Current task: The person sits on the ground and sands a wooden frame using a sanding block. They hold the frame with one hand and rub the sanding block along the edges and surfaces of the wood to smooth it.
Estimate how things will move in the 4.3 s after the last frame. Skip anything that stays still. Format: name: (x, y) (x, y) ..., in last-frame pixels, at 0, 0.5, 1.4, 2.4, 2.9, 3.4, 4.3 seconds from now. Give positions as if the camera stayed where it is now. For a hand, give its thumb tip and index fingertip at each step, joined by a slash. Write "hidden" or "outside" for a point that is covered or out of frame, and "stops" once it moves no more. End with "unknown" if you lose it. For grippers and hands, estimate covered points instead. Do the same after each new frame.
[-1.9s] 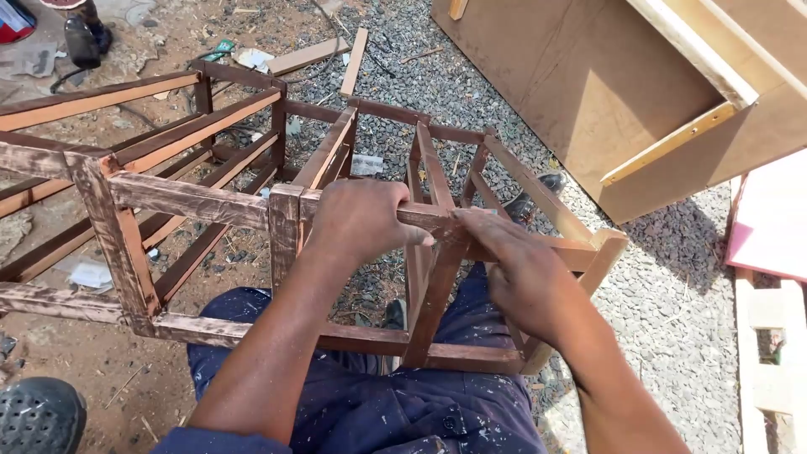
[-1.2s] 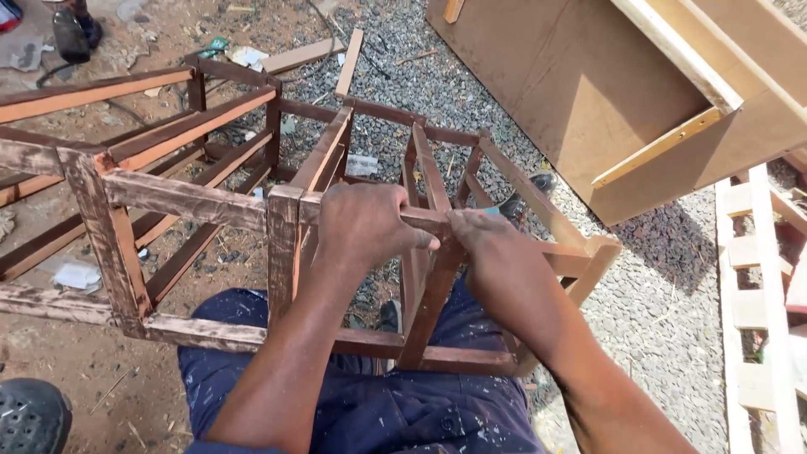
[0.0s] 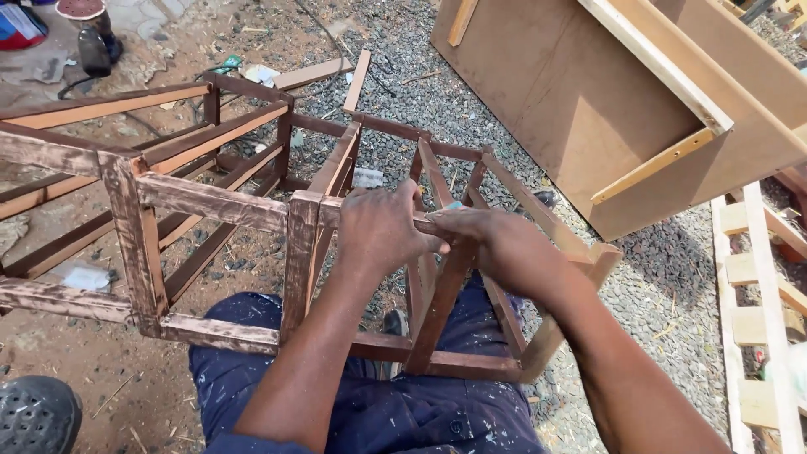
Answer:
brown wooden rack frame: (323, 204) (315, 205) (288, 204) (280, 196) (281, 195) (289, 198) (296, 196)
folded dark sandpaper with teal backing: (456, 209) (456, 226) (378, 202) (394, 208) (408, 213) (408, 214) hidden
left hand: (437, 242)/(413, 210) (428, 242)/(415, 217) (289, 171)/(290, 195) (264, 172)/(272, 172) (256, 178)/(265, 161) (261, 175)/(269, 163) (271, 175)/(278, 168)
right hand: (479, 240)/(435, 218) (468, 250)/(434, 219) (329, 190)/(318, 169) (388, 222)/(377, 202) (401, 244)/(409, 192) (404, 237)/(405, 188) (308, 183)/(322, 195)

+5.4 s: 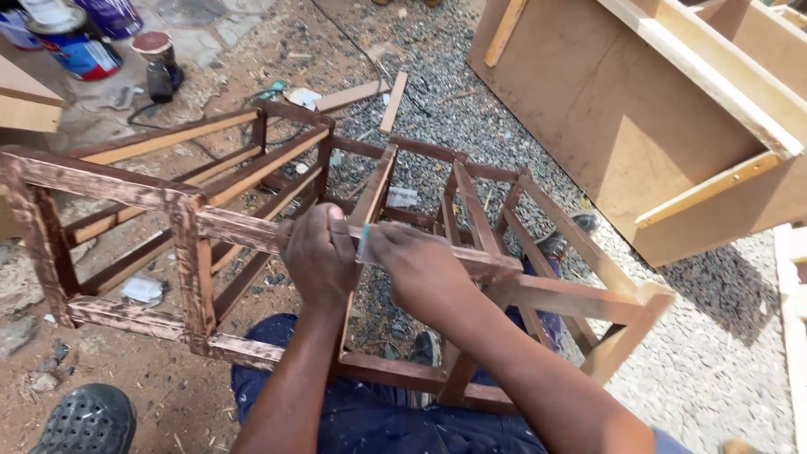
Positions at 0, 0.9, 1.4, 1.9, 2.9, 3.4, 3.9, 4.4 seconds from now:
brown wooden rack frame: (351, 230) (360, 240) (364, 244) (363, 243) (369, 229) (364, 230) (354, 232) (362, 227)
folded dark sandpaper with teal backing: (369, 243) (429, 261) hidden hidden hidden (495, 266) (497, 258) (489, 255)
left hand: (334, 211)/(336, 212) (329, 214)/(337, 219) (433, 259)/(426, 238) (433, 268)/(423, 243) (464, 273)/(462, 256) (469, 269)/(458, 258) (475, 275)/(452, 253) (478, 275)/(456, 254)
right hand: (401, 256)/(371, 231) (444, 278)/(426, 260) (587, 309)/(572, 264) (572, 316)/(548, 273) (519, 272)/(490, 249) (513, 269)/(493, 244) (514, 264)/(493, 250) (513, 261)/(489, 254)

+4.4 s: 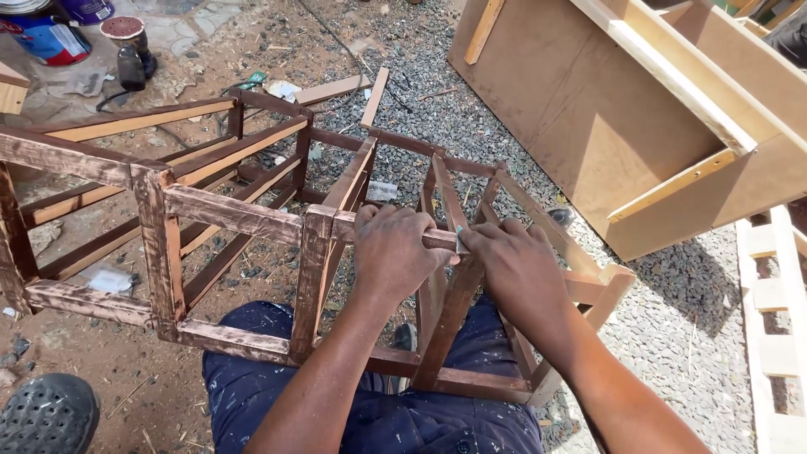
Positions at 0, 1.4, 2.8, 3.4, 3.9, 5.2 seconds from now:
brown wooden rack frame: (338, 212) (313, 224) (327, 267) (323, 253) stops
folded dark sandpaper with teal backing: (464, 240) (447, 238) (414, 338) (424, 303) (471, 261) (466, 269)
left hand: (454, 260)/(432, 240) (307, 231)/(274, 250) (315, 218)/(275, 234) (319, 207)/(293, 212) (389, 274)/(325, 263) (377, 267)/(376, 247)
right hand: (487, 245)/(465, 239) (440, 222)/(456, 216) (406, 326)/(417, 314) (429, 276)/(429, 281) (473, 239)/(479, 234) (447, 293)/(447, 243)

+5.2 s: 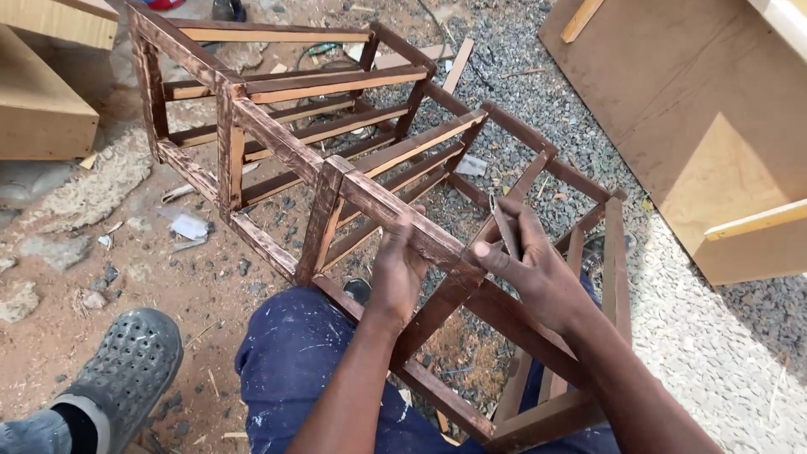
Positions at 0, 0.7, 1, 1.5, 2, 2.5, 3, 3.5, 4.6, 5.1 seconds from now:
brown wooden rack frame: (366, 195) (358, 190) (354, 183) (351, 190) (346, 192) (345, 193) (353, 194) (359, 190) (347, 182) (362, 193)
folded dark sandpaper with teal backing: (506, 233) (478, 248) (456, 227) (434, 221) (468, 236) (421, 211) (404, 196) (455, 218) (406, 184) (415, 199)
left hand: (412, 215)/(416, 200) (357, 200)/(377, 202) (372, 219)/(405, 213) (368, 224)/(407, 221) (368, 233)/(397, 224) (361, 222)/(404, 218) (370, 222)/(416, 213) (379, 225)/(409, 221) (351, 209)/(374, 197) (358, 223)/(377, 215)
right hand: (480, 252)/(491, 206) (451, 250)/(469, 203) (427, 236)/(452, 196) (407, 231)/(427, 189) (440, 251)/(457, 204) (402, 226)/(419, 184) (378, 207)/(397, 168) (433, 229)/(449, 196) (384, 187)/(393, 177) (400, 191)/(428, 186)

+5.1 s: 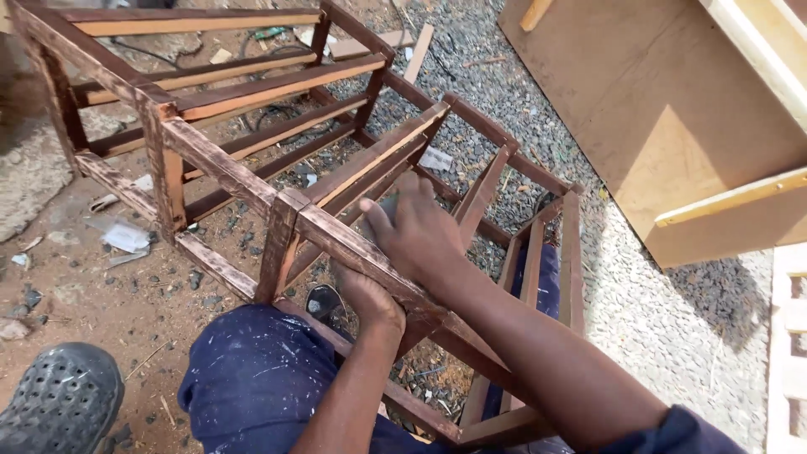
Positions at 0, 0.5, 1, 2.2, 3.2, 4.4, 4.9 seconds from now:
folded dark sandpaper with teal backing: (383, 214) (470, 316) (417, 285) (492, 322) (479, 316) (443, 312) (469, 327)
left hand: (322, 244)/(343, 228) (402, 279)/(379, 257) (342, 284)/(414, 300) (431, 282)/(420, 306) (417, 298)/(411, 294) (424, 300)/(417, 299) (401, 282)/(395, 271)
right hand: (367, 207)/(396, 198) (443, 303)/(464, 256) (382, 295)/(424, 233) (469, 300)/(494, 245) (440, 330)/(429, 287) (420, 331)/(415, 291) (451, 355)/(452, 294)

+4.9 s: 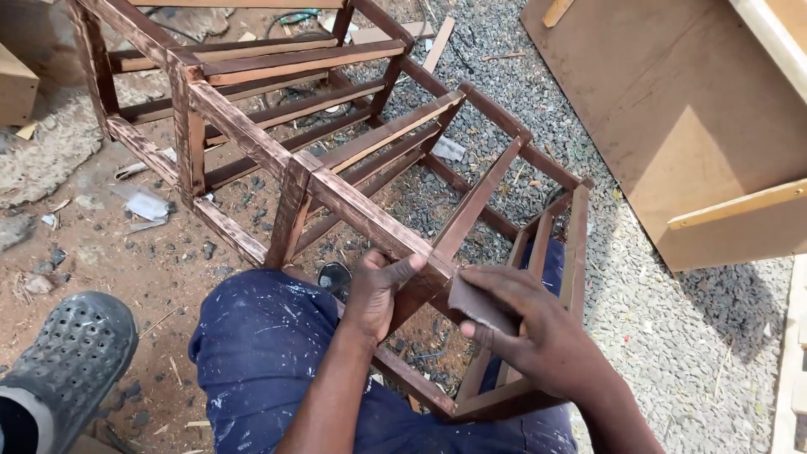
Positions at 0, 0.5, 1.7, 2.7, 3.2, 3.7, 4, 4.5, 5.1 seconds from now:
folded dark sandpaper with teal backing: (482, 305) (472, 258) (459, 249) (476, 257) (454, 240) (481, 274) (472, 297) (451, 279) (478, 270)
left hand: (417, 262)/(412, 254) (414, 275)/(406, 259) (447, 279)/(415, 220) (421, 285)/(413, 263) (432, 283)/(419, 257) (438, 278)/(436, 280) (436, 284)/(417, 289) (441, 281)/(435, 277) (442, 286)/(445, 248)
right hand: (463, 330)/(466, 275) (476, 247)/(463, 254) (464, 248)/(474, 274) (477, 248)/(476, 267) (447, 235)/(451, 256) (486, 280)/(462, 276) (473, 326)/(448, 272) (434, 292)/(443, 251) (460, 299)/(459, 257)

